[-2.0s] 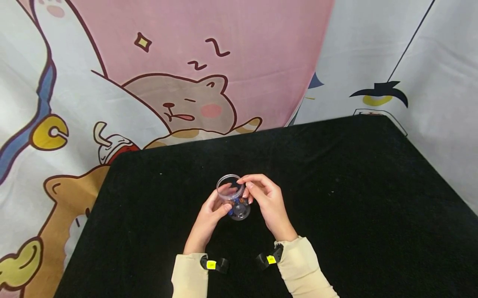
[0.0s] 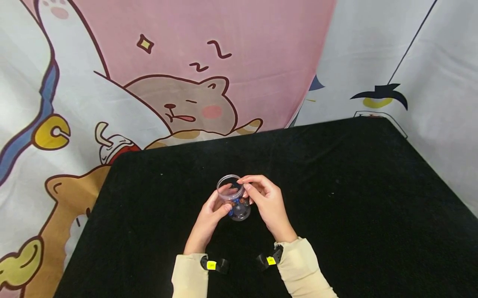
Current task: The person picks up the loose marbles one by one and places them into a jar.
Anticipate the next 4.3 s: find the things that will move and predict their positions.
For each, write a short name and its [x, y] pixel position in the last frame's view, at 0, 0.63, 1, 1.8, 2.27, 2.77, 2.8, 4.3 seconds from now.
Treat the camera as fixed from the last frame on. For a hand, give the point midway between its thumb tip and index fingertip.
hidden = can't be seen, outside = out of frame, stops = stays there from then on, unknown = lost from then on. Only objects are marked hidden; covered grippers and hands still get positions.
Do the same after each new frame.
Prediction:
right hand: [249, 184] [249, 183] [250, 184] [257, 182] [259, 180] [258, 180] [258, 180] [274, 211]

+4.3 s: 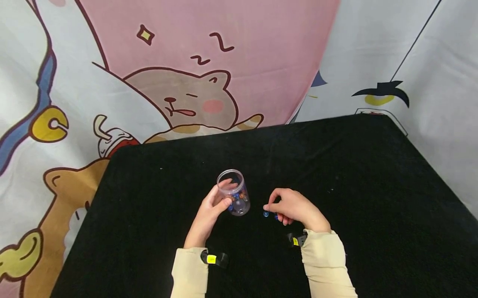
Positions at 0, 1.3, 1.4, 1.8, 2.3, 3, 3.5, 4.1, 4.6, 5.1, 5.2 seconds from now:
dark glass marble: hidden hidden hidden [264, 179] [250, 176] [241, 179] [241, 180] hidden hidden hidden hidden
right hand: [274, 208] [270, 201] [270, 196] [267, 181] [253, 176] [244, 180] [244, 181] [244, 181] [245, 181] stops

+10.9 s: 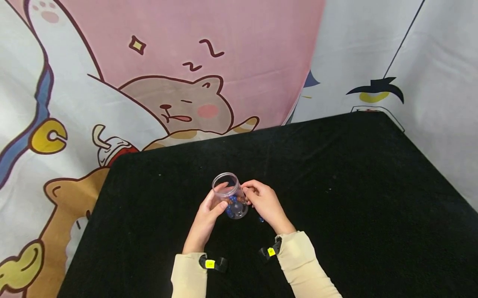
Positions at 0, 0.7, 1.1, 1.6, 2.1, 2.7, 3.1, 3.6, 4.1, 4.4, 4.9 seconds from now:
blue glass marble: hidden hidden [260, 205] [259, 206] [260, 198] [258, 175] [252, 175] [237, 181] [234, 183] [234, 183] hidden
right hand: [248, 188] [254, 189] [263, 193] [263, 207] [265, 198] [261, 176] [254, 174] [239, 181] stops

